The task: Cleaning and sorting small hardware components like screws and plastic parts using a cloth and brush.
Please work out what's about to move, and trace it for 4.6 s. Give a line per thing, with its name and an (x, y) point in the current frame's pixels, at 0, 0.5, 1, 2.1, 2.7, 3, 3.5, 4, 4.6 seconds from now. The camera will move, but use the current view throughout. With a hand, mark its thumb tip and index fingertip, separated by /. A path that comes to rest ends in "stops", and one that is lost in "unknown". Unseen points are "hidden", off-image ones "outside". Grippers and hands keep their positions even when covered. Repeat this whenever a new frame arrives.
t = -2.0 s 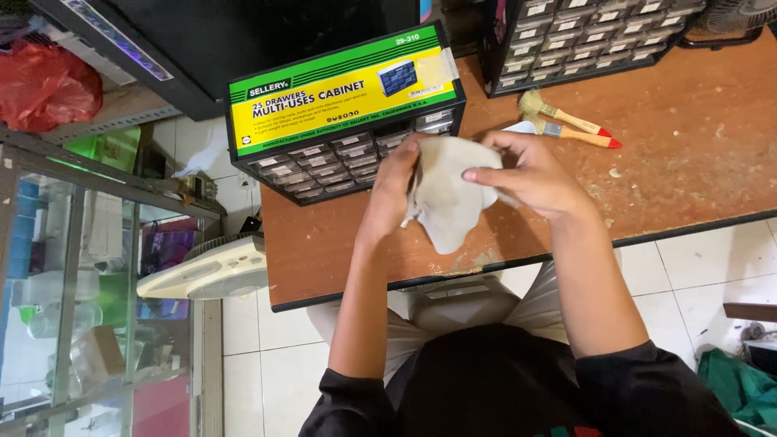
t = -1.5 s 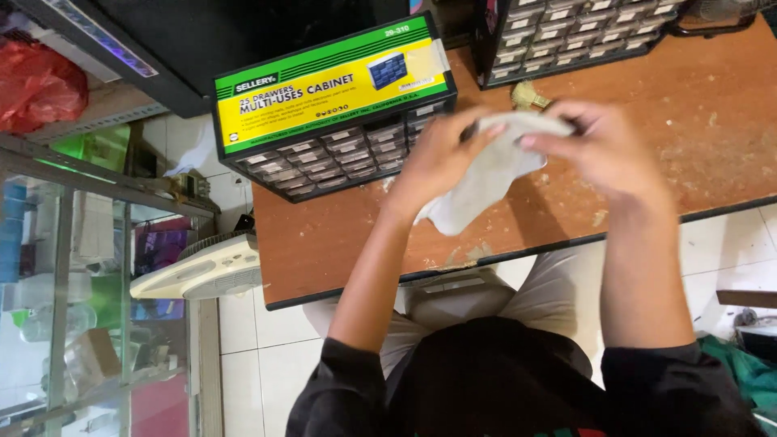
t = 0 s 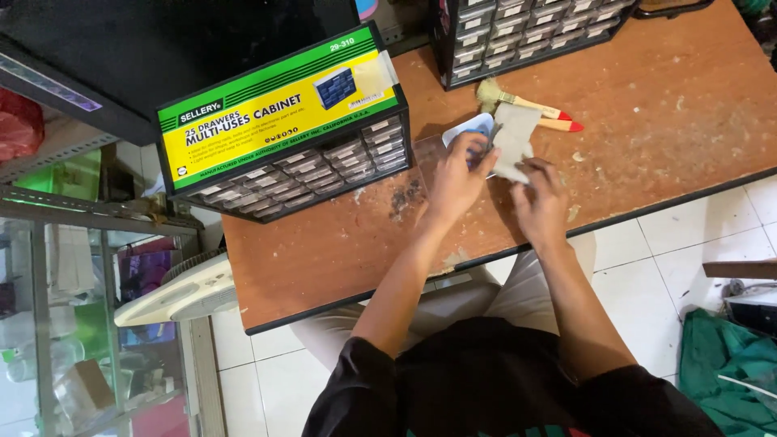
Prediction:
light grey cloth: (512, 141) (537, 176) (526, 187) stops
large red-tipped paintbrush: (549, 123) (549, 123) (518, 117) (518, 122) (516, 121) (517, 121) (516, 123) (513, 121) (508, 121)
blue plastic relay block: hidden (477, 148) hidden (481, 144) (446, 134) (461, 138) stops
left hand: (499, 155)/(485, 143) (468, 191)/(464, 194) (482, 162)/(471, 145) (490, 164)/(468, 144) (446, 146)/(450, 122) (464, 147)/(464, 118) (459, 148)/(458, 127) (455, 150)/(454, 130) (451, 152)/(447, 132)
right hand: (519, 178)/(518, 166) (546, 160)/(561, 129) (522, 129)/(525, 114) (524, 129)/(527, 120) (516, 127)/(522, 116) (526, 128)/(530, 114) (531, 127)/(533, 117) (526, 124)/(528, 120) (518, 123)/(519, 112)

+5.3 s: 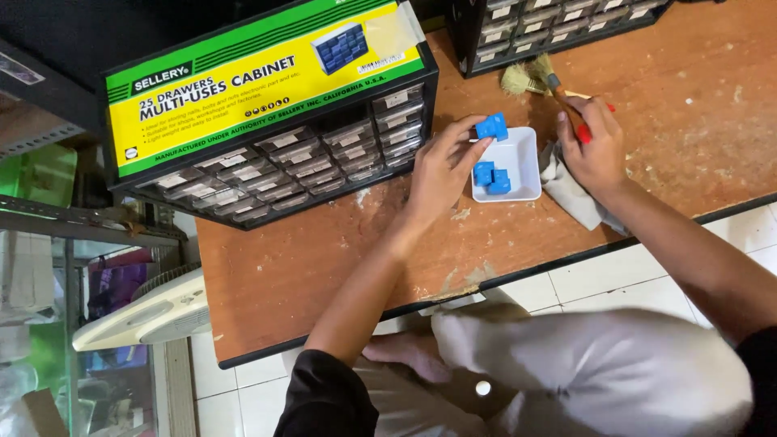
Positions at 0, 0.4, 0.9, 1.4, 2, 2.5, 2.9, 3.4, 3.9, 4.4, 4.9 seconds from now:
large red-tipped paintbrush: (562, 98) (568, 100) (605, 81) (633, 89) (609, 134) (622, 126) (604, 147) (595, 163) (579, 168) (580, 165) (568, 170)
blue plastic relay block: (490, 126) (488, 123) (487, 119) (480, 118) (478, 127) (484, 136) (481, 143) (479, 127) stops
left hand: (484, 142)/(481, 115) (484, 139)/(479, 115) (482, 136)/(477, 100) (473, 132)/(474, 107) (480, 141)/(479, 113) (471, 145)/(486, 122) (470, 144)/(489, 134) (466, 136)/(480, 140) (464, 137)/(479, 145) (465, 134)/(490, 127) (462, 137)/(485, 127)
right hand: (564, 111)/(564, 101) (571, 110)/(570, 99) (603, 72)/(596, 68) (633, 71)/(619, 81) (589, 135)/(585, 117) (605, 119)/(600, 105) (582, 150)/(574, 134) (562, 161)/(561, 147) (551, 160)/(548, 149) (552, 155)/(550, 145) (544, 169)/(535, 159)

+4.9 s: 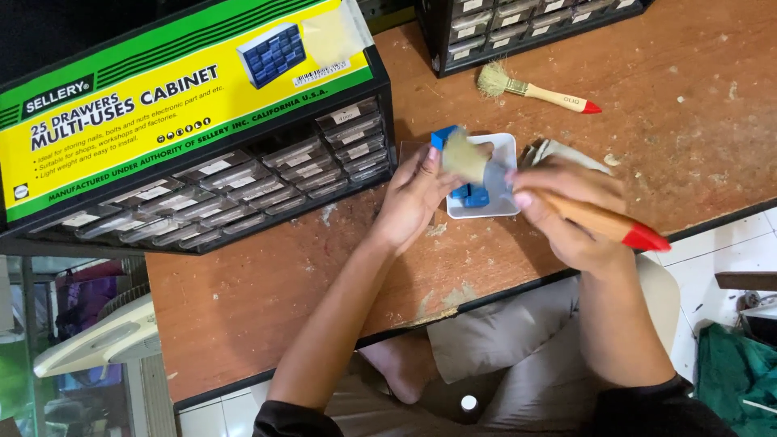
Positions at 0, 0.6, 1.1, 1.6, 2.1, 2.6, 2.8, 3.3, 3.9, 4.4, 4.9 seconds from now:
large red-tipped paintbrush: (549, 198) (567, 178) (556, 190) (600, 179) (619, 160) (594, 178) (599, 170) (620, 160) (608, 157) (616, 138) (598, 154)
blue plastic relay block: (444, 141) (440, 136) (450, 142) (456, 151) (457, 153) (461, 154) (463, 158) (457, 155) (468, 164) (471, 165) (457, 160)
left hand: (432, 154)/(459, 141) (430, 149)/(446, 146) (438, 160)/(455, 146) (447, 165)/(462, 150) (446, 166)/(460, 151) (460, 173)/(456, 151) (461, 175)/(461, 151) (463, 176)/(448, 139) (469, 184)/(465, 136) (470, 185)/(473, 152) (466, 182)/(455, 149)
right hand: (522, 196)/(512, 184) (535, 166)/(528, 152) (523, 190)/(511, 172) (581, 174)/(575, 154) (607, 151)/(605, 129) (567, 170)/(552, 158) (573, 168)/(560, 155) (605, 161)/(596, 140) (589, 156)/(577, 136) (591, 132)/(585, 116) (572, 154)/(558, 141)

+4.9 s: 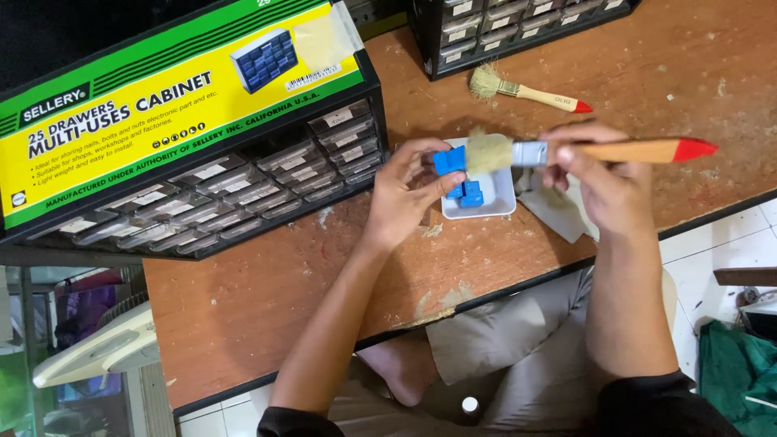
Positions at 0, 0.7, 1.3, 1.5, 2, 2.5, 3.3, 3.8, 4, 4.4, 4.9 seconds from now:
large red-tipped paintbrush: (588, 152) (592, 138) (595, 149) (589, 155) (605, 146) (575, 166) (568, 176) (569, 182) (563, 176) (575, 188) (561, 193)
left hand: (460, 182)/(448, 150) (464, 180)/(458, 126) (465, 183)/(460, 155) (466, 184)/(459, 155) (446, 173)/(456, 143) (455, 177)/(451, 139) (434, 161)/(452, 143) (430, 160)/(446, 143) (427, 157)/(442, 132) (429, 155)/(444, 133) (438, 156)/(448, 131)
right hand: (562, 152)/(549, 139) (567, 135)/(560, 117) (579, 149)/(567, 130) (557, 154)/(546, 139) (584, 145)/(568, 134) (548, 171)/(535, 148) (541, 177)/(530, 162) (538, 184)/(522, 166) (546, 165)/(534, 149) (539, 183)/(522, 183) (526, 193)/(505, 187)

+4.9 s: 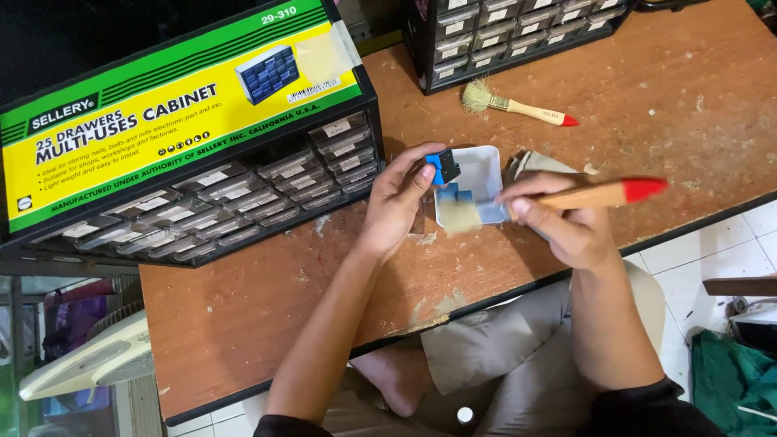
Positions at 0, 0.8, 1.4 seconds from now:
right hand: (516, 201)/(496, 196) (529, 209)/(516, 186) (530, 198)/(517, 176)

